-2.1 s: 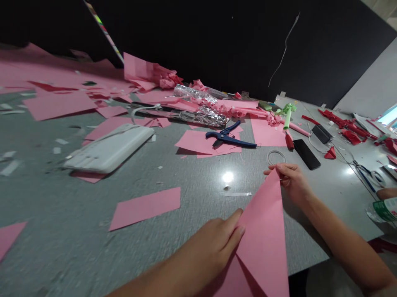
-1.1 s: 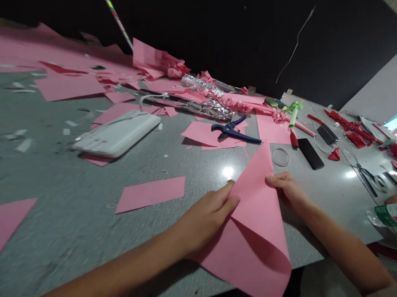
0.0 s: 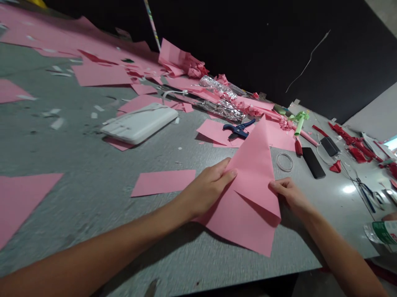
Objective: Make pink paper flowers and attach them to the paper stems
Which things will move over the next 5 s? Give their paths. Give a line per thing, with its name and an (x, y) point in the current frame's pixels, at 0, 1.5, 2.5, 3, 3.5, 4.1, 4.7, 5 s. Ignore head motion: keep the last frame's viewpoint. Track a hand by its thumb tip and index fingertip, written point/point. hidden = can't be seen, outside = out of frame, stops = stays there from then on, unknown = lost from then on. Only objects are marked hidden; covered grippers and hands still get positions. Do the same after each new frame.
folded pink paper sheet: (250, 190) (246, 167) (261, 253) (260, 258) (263, 259) (262, 254) (254, 251) (244, 230)
left hand: (240, 172)/(245, 172) (233, 156)/(237, 154) (256, 196)/(244, 211) (256, 193)/(251, 207) (254, 194)/(252, 207) (213, 136)/(208, 143) (256, 195)/(244, 205) (237, 165)/(229, 174)
right hand: (268, 182)/(272, 200) (279, 176)/(279, 184) (256, 197)/(263, 209) (250, 204)/(251, 212) (248, 202)/(252, 212) (254, 203)/(259, 214) (252, 199)/(252, 210) (257, 194)/(257, 204)

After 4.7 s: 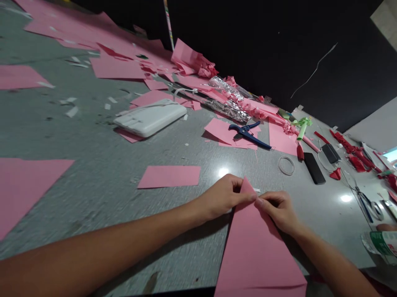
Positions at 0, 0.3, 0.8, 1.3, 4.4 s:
folded pink paper sheet: (256, 252) (246, 230) (238, 206) (254, 240) (265, 244)
left hand: (259, 195)/(247, 205) (244, 165)/(235, 173) (230, 146)/(223, 147) (247, 171)/(239, 178) unknown
right hand: (255, 200)/(253, 211) (260, 195)/(259, 205) (274, 193)/(278, 203) (276, 182)/(273, 185) (264, 195)/(269, 205)

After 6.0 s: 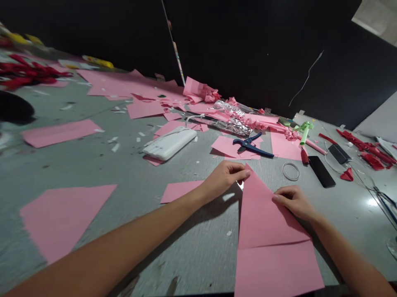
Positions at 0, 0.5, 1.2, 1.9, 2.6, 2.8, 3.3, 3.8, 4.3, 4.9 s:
folded pink paper sheet: (272, 235) (242, 198) (262, 230) (263, 221) (272, 177) (253, 173) (265, 186) (263, 184) (257, 184) (255, 185)
left hand: (251, 171)/(242, 182) (222, 144)/(220, 151) (252, 181)/(252, 180) (244, 184)/(245, 181) (231, 227)/(251, 213) (251, 238)/(258, 230) (259, 231)/(254, 225) (255, 180)/(253, 178) (249, 177)/(247, 171) (250, 176)/(247, 170)
right hand: (271, 198)/(273, 206) (276, 191)/(280, 200) (260, 212)/(253, 189) (273, 195)/(267, 187) (310, 183)/(301, 183) (294, 178)/(278, 176) (281, 178)/(280, 181) (287, 176)/(281, 173) (286, 177)/(281, 177) (284, 180)/(281, 178)

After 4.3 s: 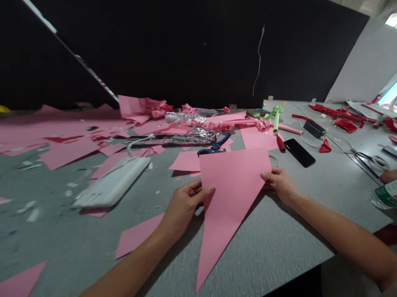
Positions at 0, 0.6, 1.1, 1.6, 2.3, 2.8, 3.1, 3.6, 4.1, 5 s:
folded pink paper sheet: (230, 191) (228, 193) (227, 193) (227, 190) (226, 194) (225, 195) (226, 195) (225, 197) stops
right hand: (259, 173)/(257, 174) (258, 176)/(256, 174) (258, 176)/(257, 175) (258, 176)/(257, 174) (259, 174)/(256, 173) (266, 166)/(264, 161) (268, 167)/(265, 161) (290, 187)/(283, 185) (304, 203)/(292, 203) (341, 170)/(333, 165)

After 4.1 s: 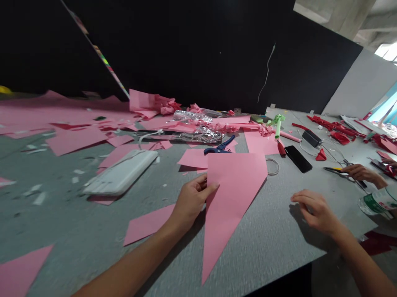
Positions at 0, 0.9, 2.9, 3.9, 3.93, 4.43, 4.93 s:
folded pink paper sheet: (231, 194) (230, 193) (235, 206) (233, 195) (232, 195) (229, 204) (228, 211)
yellow utility knife: (336, 170) (329, 174) (294, 177) stops
thin white tape roll: (272, 167) (272, 167) hidden (305, 158) stops
left hand: (225, 184)/(222, 176) (224, 182)/(223, 175) (228, 193)/(233, 185) (218, 184)/(220, 180) (218, 185)/(219, 180) (210, 180)/(212, 185) (221, 188)/(221, 184)
right hand: (301, 204)/(291, 204) (334, 178)/(327, 173) unknown

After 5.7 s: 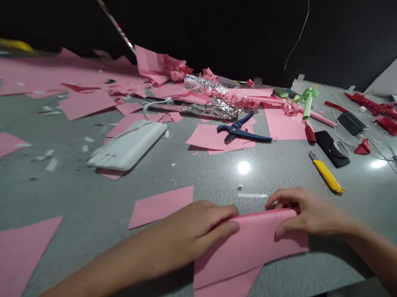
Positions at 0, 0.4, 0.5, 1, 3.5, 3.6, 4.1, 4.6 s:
folded pink paper sheet: (245, 247) (242, 250) (243, 250) (231, 247) (261, 260) (261, 261) (273, 276) (274, 274)
left hand: (242, 226)/(237, 237) (241, 227)/(243, 234) (240, 228)/(242, 233) (228, 225)/(233, 229) (240, 226)/(233, 246) (242, 226)/(233, 248) (247, 233)/(244, 259) (245, 228)/(244, 243)
right hand: (273, 234)/(268, 216) (273, 225)/(272, 227) (272, 226)/(270, 225) (280, 236)/(263, 223) (269, 238)/(270, 252) (269, 240)/(270, 253) (265, 247)/(271, 268) (265, 244)/(272, 261)

